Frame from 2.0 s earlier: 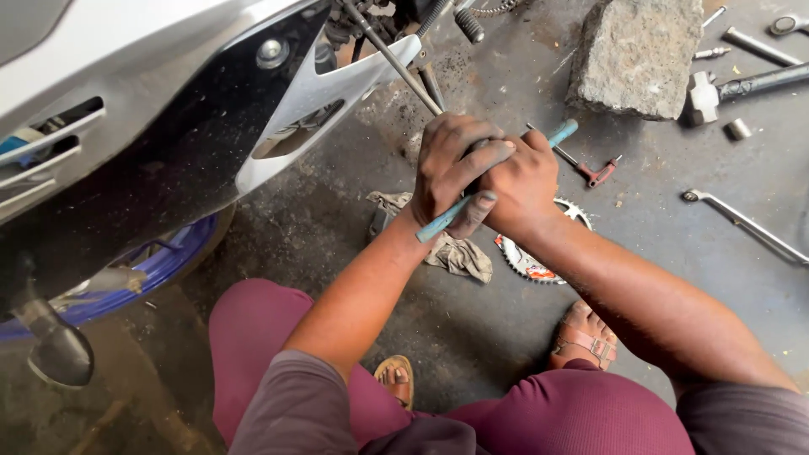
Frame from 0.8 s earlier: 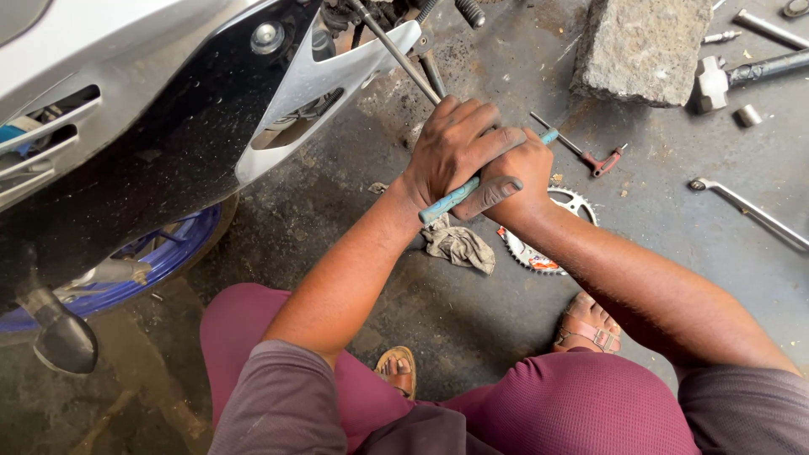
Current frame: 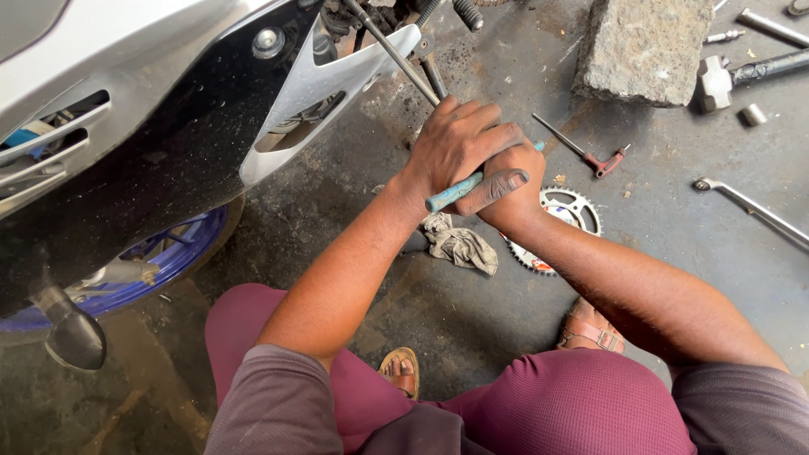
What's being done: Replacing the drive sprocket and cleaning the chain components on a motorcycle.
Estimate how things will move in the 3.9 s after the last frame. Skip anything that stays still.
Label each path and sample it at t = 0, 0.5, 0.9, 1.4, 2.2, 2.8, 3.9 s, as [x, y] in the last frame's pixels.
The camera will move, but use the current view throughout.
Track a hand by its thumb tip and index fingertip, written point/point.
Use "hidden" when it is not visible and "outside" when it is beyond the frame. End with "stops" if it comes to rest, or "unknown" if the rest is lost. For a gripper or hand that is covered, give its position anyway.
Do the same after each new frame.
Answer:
T-handle socket wrench with teal grip: [430, 96] [432, 97] [431, 97] [430, 95] [563, 212] [536, 183] [536, 183]
dirty grey rag: [458, 243] [458, 243] [458, 243] [458, 243] [446, 202] [447, 218] [629, 197]
large steel rear sprocket: [552, 231] [552, 231] [552, 231] [552, 231] [552, 231] [552, 231] [583, 272]
left hand: [521, 184]/[512, 142] [525, 180]/[506, 147] [525, 178]/[507, 145] [524, 182]/[507, 145] [486, 250]/[475, 229] [454, 237]/[456, 223] [613, 219]/[627, 198]
right hand: [463, 171]/[484, 168] [458, 171]/[480, 172] [457, 169]/[475, 172] [460, 166]/[476, 167] [581, 263]/[573, 224] [573, 215]/[584, 195] [626, 240]/[627, 237]

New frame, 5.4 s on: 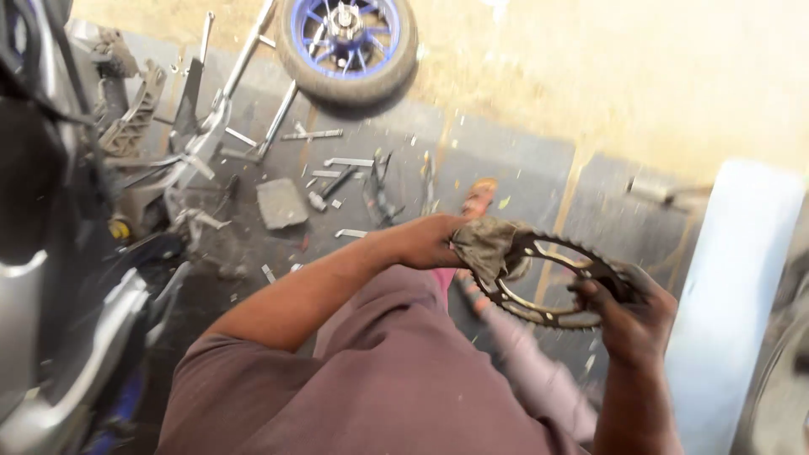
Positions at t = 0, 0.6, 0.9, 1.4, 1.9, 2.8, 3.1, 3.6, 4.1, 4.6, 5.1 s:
dirty grey rag: [490, 246] [683, 69] [574, 121] [640, 340] [635, 374] [546, 309] [530, 342] [473, 388] stops
large steel rear sprocket: [551, 281] [674, 71] [556, 112] [515, 190] [442, 305] [409, 345] [369, 365] [355, 397] [362, 422] [380, 407] [388, 413]
left hand: [473, 266]/[483, 245] [648, 91]/[633, 60] [561, 115]/[530, 122] [597, 309]/[575, 321] [562, 315]/[553, 342] [520, 257]/[513, 253] [484, 312]/[480, 311] [426, 392]/[417, 381] [414, 441]/[395, 434] [417, 446]/outside [421, 453]/outside
right hand: [587, 283]/[592, 269] [731, 55]/[728, 41] [581, 89]/[570, 79] [535, 175]/[524, 173] [457, 287]/[445, 295] [403, 333]/[390, 336] [358, 358]/[355, 359] [336, 391]/[330, 398] [348, 409]/[334, 421] [351, 385]/[340, 394] [371, 390]/[360, 402]

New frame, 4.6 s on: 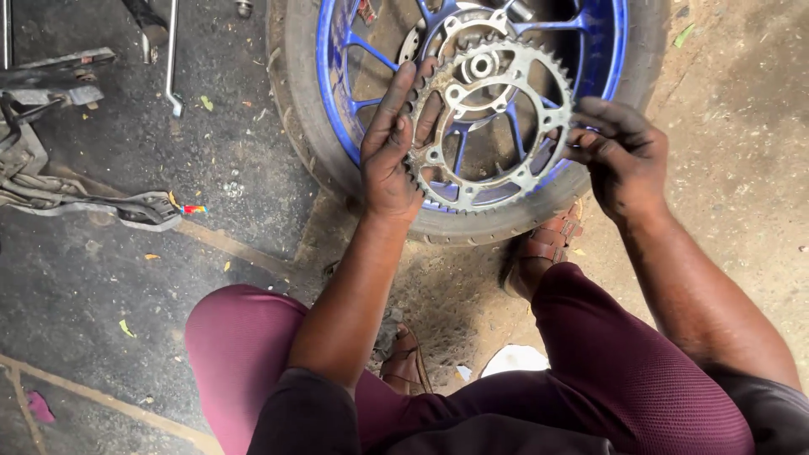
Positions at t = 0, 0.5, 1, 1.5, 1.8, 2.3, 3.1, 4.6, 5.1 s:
dirty grey rag: [387, 334] [387, 334] [387, 334] [429, 237] [654, 52] [481, 20] outside [514, 25] [516, 32]
large steel rear sprocket: [488, 125] [465, 125] [478, 106] [446, 86] [426, 84] [472, 154] [455, 81] [517, 48] [527, 82]
left hand: [399, 117]/[406, 69] [374, 107]/[382, 62] [406, 136]/[409, 41] [414, 98]/[399, 44] [414, 118]/[372, 11] [381, 75]/[439, 76] [370, 14]/[395, 0] [420, 25]/[448, 16] [437, 87]/[456, 79]
right hand: [588, 133]/[595, 100] [540, 149]/[560, 115] [589, 105]/[598, 93] [443, 268]/[425, 254] [642, 111]/[631, 83] [520, 123]/[517, 84] [494, 120]/[467, 90] [472, 114]/[476, 90] [514, 26]/outside

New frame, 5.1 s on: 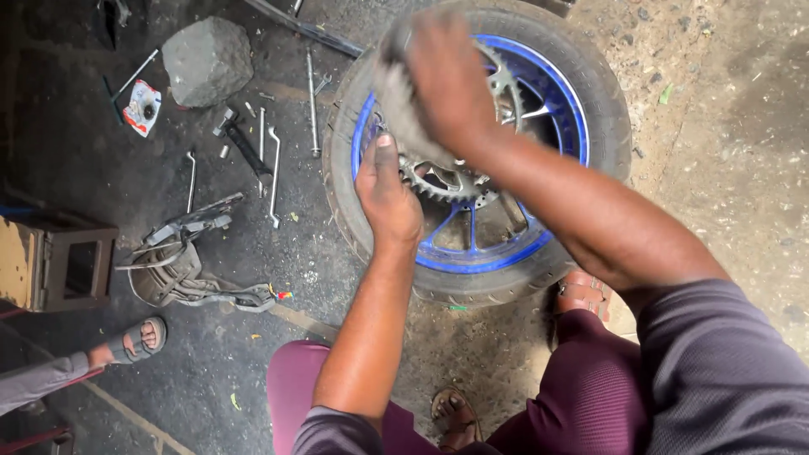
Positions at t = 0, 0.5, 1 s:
dirty grey rag: [402, 95] [356, 79] [507, 111]
large steel rear sprocket: [449, 123] [406, 148] [393, 117]
left hand: [376, 148]/[394, 139] [310, 150]/[337, 129] [317, 154]/[338, 132]
right hand: [400, 91]/[397, 62] [422, 135]/[407, 128] [482, 142]/[474, 125]

